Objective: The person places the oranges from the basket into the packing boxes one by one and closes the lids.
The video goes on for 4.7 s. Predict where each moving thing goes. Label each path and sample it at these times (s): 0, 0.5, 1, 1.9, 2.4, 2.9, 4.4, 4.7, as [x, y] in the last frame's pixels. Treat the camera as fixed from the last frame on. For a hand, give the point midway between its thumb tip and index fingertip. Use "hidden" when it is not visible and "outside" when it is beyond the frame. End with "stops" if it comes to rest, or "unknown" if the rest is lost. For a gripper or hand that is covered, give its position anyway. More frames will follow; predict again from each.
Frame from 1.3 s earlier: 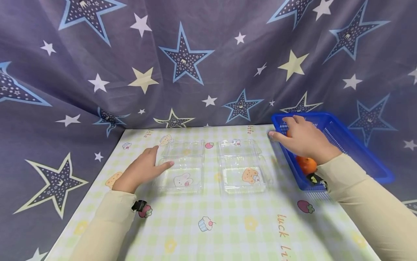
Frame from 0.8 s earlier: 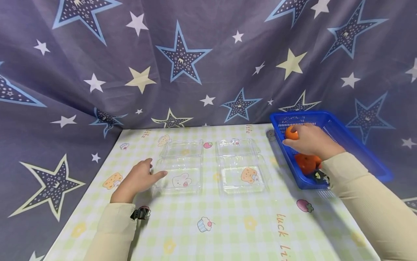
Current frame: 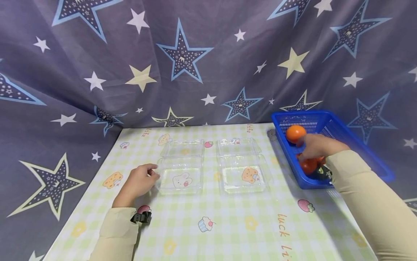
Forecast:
orange: [309, 165] [308, 164] [306, 159] [303, 146] [287, 141] [266, 145] [196, 164] [183, 170]
right hand: [290, 155] [291, 160] [291, 157] [291, 143] [276, 140] [256, 141] [190, 163] [176, 169]

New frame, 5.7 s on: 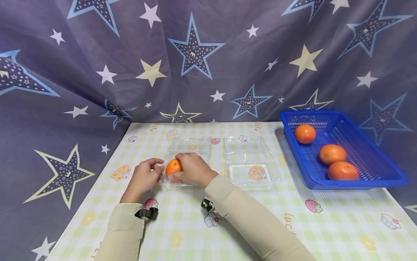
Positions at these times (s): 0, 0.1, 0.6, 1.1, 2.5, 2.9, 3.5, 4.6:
orange: [332, 154] [332, 154] [332, 154] [332, 154] [329, 157] [331, 153] [312, 135] [244, 143]
right hand: [169, 168] [169, 168] [190, 157] [226, 144] [311, 156] [319, 152] [298, 133] [236, 140]

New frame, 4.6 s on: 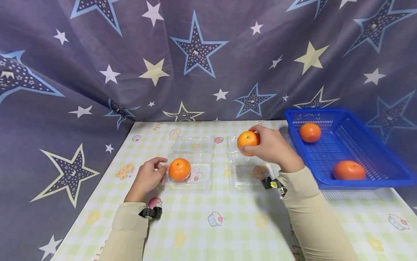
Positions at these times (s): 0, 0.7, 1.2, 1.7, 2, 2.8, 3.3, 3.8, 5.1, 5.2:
orange: [248, 143] [204, 159] [197, 166] [199, 166] [200, 168] stops
left hand: [164, 162] [164, 163] [163, 162] [164, 162] [164, 162] [164, 149] [167, 139] [163, 134] [156, 143] [154, 146]
right hand: [240, 140] [199, 156] [194, 163] [194, 163] [195, 166] [206, 148] [205, 146] [206, 142] [206, 151] [206, 153]

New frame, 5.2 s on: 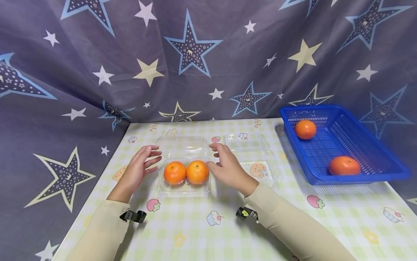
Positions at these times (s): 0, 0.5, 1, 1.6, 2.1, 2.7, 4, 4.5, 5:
left hand: [151, 147] [150, 164] [154, 176] [155, 187] [156, 188] [155, 186] [182, 164] [230, 164] [226, 163]
right hand: [203, 153] [206, 166] [204, 177] [203, 190] [202, 188] [201, 186] [243, 137] [293, 115] [295, 120]

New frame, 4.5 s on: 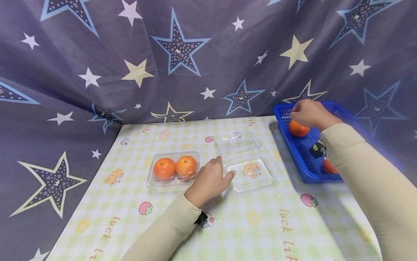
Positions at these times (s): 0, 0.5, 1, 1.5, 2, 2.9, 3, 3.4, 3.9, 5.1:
orange: [298, 128] [297, 128] [300, 132] [305, 130] [306, 121] [282, 131] [273, 136] [248, 157] [236, 170] [233, 175]
left hand: [222, 165] [217, 164] [217, 163] [216, 164] [214, 164] stops
right hand: [285, 113] [288, 119] [290, 129] [295, 131] [296, 120] [272, 130] [264, 136] [240, 157] [227, 170] [293, 143]

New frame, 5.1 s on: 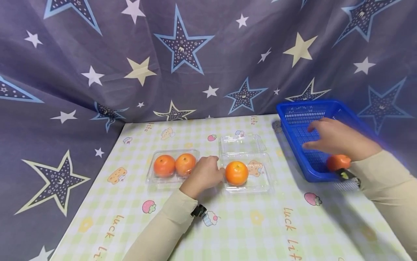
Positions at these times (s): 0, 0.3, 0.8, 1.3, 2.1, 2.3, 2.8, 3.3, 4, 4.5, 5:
orange: [339, 162] [339, 162] [346, 163] [344, 154] [298, 149] [279, 158] [260, 166] [259, 169] stops
left hand: [216, 165] [216, 159] [220, 151] [221, 151] [219, 153] [219, 153] [218, 152] [216, 149] [217, 151] [218, 152] [216, 168]
right hand: [297, 141] [318, 154] [323, 164] [325, 151] [282, 145] [265, 153] [249, 163] [250, 165] [251, 163] [268, 150] [275, 172]

